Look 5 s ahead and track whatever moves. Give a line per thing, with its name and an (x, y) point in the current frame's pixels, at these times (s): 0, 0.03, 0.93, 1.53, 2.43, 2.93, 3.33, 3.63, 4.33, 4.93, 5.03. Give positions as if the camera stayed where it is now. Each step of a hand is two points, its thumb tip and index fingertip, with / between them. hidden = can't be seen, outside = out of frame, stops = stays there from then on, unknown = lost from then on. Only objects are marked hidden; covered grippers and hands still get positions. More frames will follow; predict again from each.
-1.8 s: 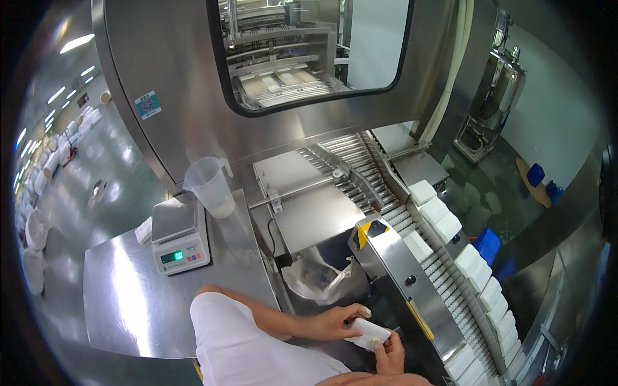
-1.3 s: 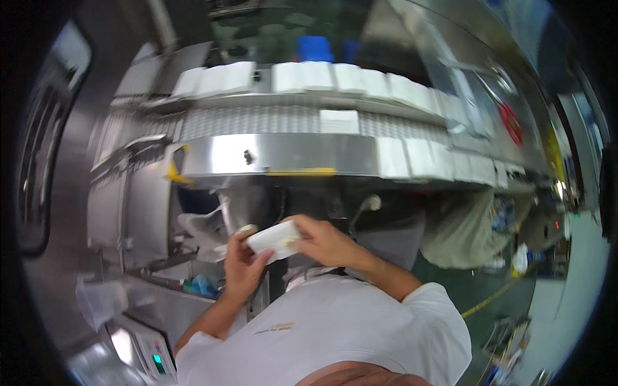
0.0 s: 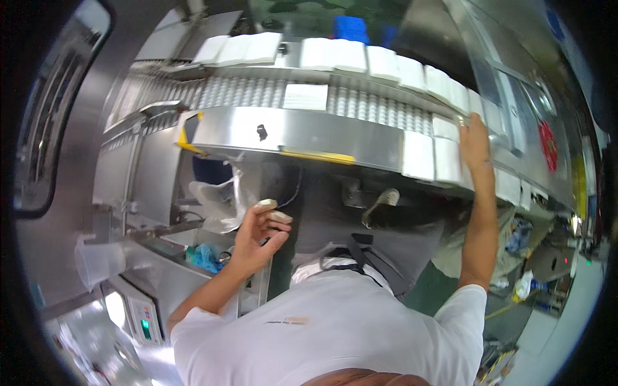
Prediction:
white tissue stack: (418, 155) (418, 155) (454, 129) hidden hidden hidden hidden hidden hidden hidden hidden
white tissue stack: (447, 160) (447, 160) (447, 160) (447, 160) (482, 164) (422, 115) hidden hidden hidden hidden hidden
white tissue stack: (479, 168) (479, 168) (479, 168) (479, 168) (479, 168) (479, 168) (479, 168) (479, 168) (432, 132) (379, 176) (375, 187)
left hand: (286, 235)/(276, 205) (286, 235)/(277, 205) (284, 236)/(279, 213) (295, 240)/(291, 215) (278, 231)/(278, 212) (280, 233)/(279, 215) (288, 241)/(286, 221) stops
right hand: (455, 128)/(463, 119) (455, 133)/(463, 121) (434, 135)/(435, 121) (475, 155)/(487, 126) (444, 157)/(455, 138) (414, 106)/(419, 107) (460, 190)/(480, 151) (460, 188)/(471, 150) (437, 145)/(446, 139) (389, 182)/(385, 165) (386, 192)/(381, 176)

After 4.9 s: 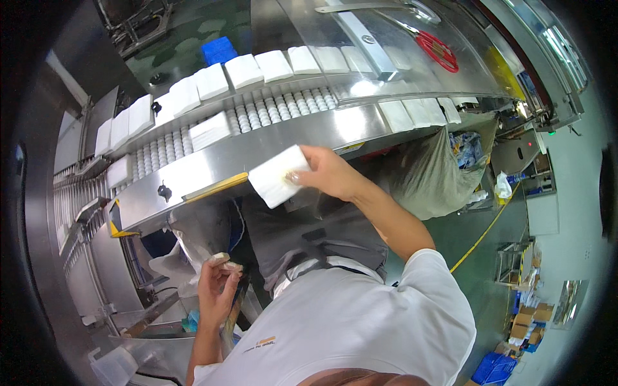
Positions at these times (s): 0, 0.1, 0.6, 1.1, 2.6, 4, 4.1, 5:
white tissue stack: (279, 177) (281, 188) (366, 115) (363, 112) (374, 119) stops
white tissue stack: hidden hidden hidden hidden hidden (332, 182) (310, 222) (276, 233)
left hand: (236, 275)/(227, 260) (236, 276)/(227, 260) (234, 274)/(225, 259) (235, 274)/(227, 260) (235, 279)/(229, 270) (294, 247)/(272, 207) (295, 235)/(281, 200) (268, 233)/(263, 223)
right hand: (290, 177)/(281, 164) (293, 188)/(282, 176) (378, 118)/(374, 111) (370, 119)/(380, 109) (402, 88)/(406, 69) (351, 177)/(327, 157) (332, 213)/(304, 198) (310, 220)/(314, 198)

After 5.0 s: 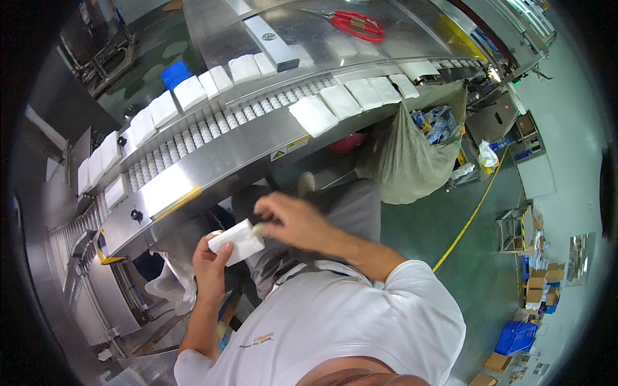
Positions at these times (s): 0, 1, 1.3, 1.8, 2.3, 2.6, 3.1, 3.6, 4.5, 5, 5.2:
white tissue stack: (314, 115) (314, 115) (314, 115) (314, 115) (314, 115) (314, 115) (314, 115) (314, 115) (310, 95) hidden hidden
white tissue stack: (237, 242) (241, 240) (235, 236) (224, 230) (190, 211) (182, 133) (169, 152) (237, 106) hidden hidden hidden
uneven white tissue bundle: hidden hidden hidden hidden hidden hidden (231, 160) (212, 208) (235, 220) (234, 227) (247, 225)
left hand: (229, 244)/(224, 234) (233, 242)/(228, 232) (233, 241)/(226, 231) (225, 235)/(211, 224) (185, 214)/(174, 203) (184, 126)/(174, 132) (237, 161)/(231, 148) (210, 211)/(208, 201) (236, 223)/(232, 210) (241, 228)/(237, 215) (250, 228)/(245, 214)
right hand: (262, 225)/(263, 204) (299, 179)/(296, 147) (253, 241)/(242, 220) (243, 225)/(232, 214) (326, 68)/(331, 62) (342, 66)/(346, 56) (238, 139)/(236, 132) (232, 105)/(244, 97) (321, 95)/(315, 86) (345, 111)/(332, 80) (352, 123)/(336, 98)

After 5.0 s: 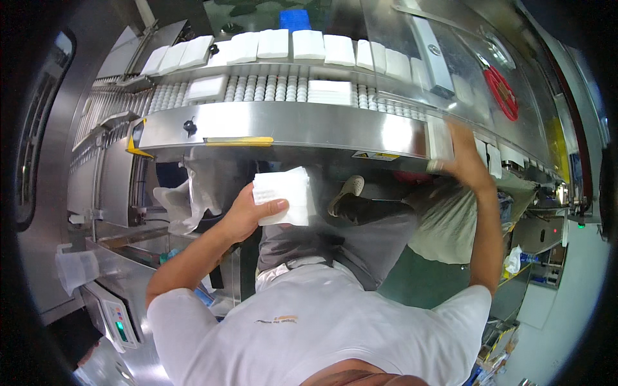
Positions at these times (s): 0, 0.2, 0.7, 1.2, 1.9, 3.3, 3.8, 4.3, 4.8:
white tissue stack: (439, 140) (439, 140) (418, 99) hidden hidden hidden hidden hidden hidden
white tissue stack: (468, 158) (468, 158) (468, 158) (468, 158) (468, 158) (453, 154) hidden hidden hidden
uneven white tissue bundle: (283, 197) (296, 203) (283, 206) (294, 211) (293, 214) (306, 202) (294, 201) (293, 207) (296, 209)
left hand: (290, 204)/(291, 187) (297, 208)/(298, 190) (282, 216)/(284, 193) (296, 218)/(300, 198) (293, 226)/(295, 205) (308, 215)/(303, 186) (295, 219)/(291, 186) stops
right hand: (442, 157)/(449, 122) (440, 172)/(444, 141) (419, 109)/(420, 92) (435, 123)/(444, 102) (469, 182)/(467, 156) (457, 160)/(458, 145) (466, 195)/(490, 171) (471, 189)/(485, 165) (479, 191)/(484, 170)

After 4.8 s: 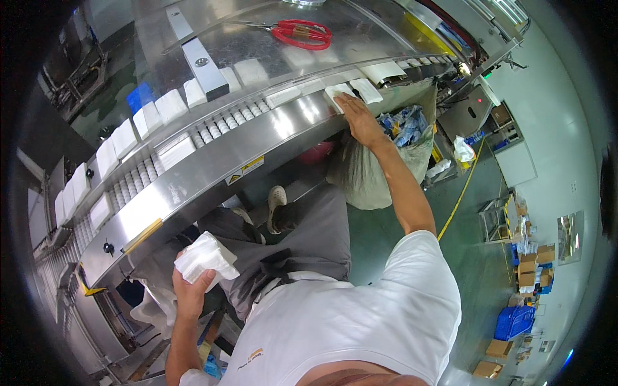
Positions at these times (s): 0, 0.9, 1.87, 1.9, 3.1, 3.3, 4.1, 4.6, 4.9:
white tissue stack: hidden hidden hidden hidden hidden hidden hidden (287, 54) (239, 112)
right hand: (350, 116)/(338, 97) (264, 84)/(251, 56) (331, 82)/(323, 65) (328, 75)/(323, 58) (288, 57)/(287, 43) (284, 61)/(278, 48) (282, 53)/(277, 40) (284, 70)/(276, 53) (250, 118)/(235, 103)

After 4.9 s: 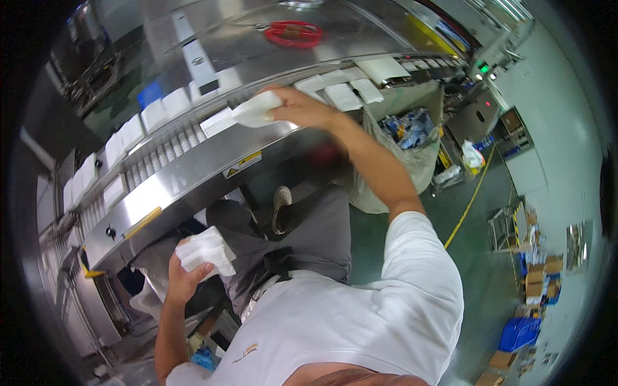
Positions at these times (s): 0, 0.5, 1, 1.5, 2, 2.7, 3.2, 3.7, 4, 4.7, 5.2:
uneven white tissue bundle: (207, 253) (202, 252) (203, 252) (204, 252) (202, 252) (147, 332) outside outside stops
white tissue stack: (257, 109) (262, 125) (264, 135) (261, 127) (229, 111) hidden hidden hidden hidden hidden hidden
white tissue stack: hidden hidden hidden hidden hidden (115, 196) (175, 152) (185, 126) (165, 200) (181, 285) (185, 294)
white tissue stack: hidden hidden hidden hidden hidden hidden hidden hidden hidden (161, 160) (226, 121)
left hand: (213, 266)/(200, 241) (209, 264)/(196, 240) (211, 264)/(198, 239) (211, 265)/(199, 240) (207, 259)/(197, 237) (149, 343)/(136, 329) outside (132, 332)/(102, 309) (160, 232)/(142, 199) (174, 298)/(158, 283) (178, 303)/(165, 290)
right hand: (267, 116)/(253, 100) (269, 133)/(269, 112) (273, 141)/(271, 124) (273, 131)/(272, 113) (239, 106)/(233, 105) (172, 143)/(175, 134) (173, 149)/(193, 137) (184, 114)/(201, 89) (161, 187)/(159, 153) (196, 135)/(201, 123) (218, 111)/(229, 109)

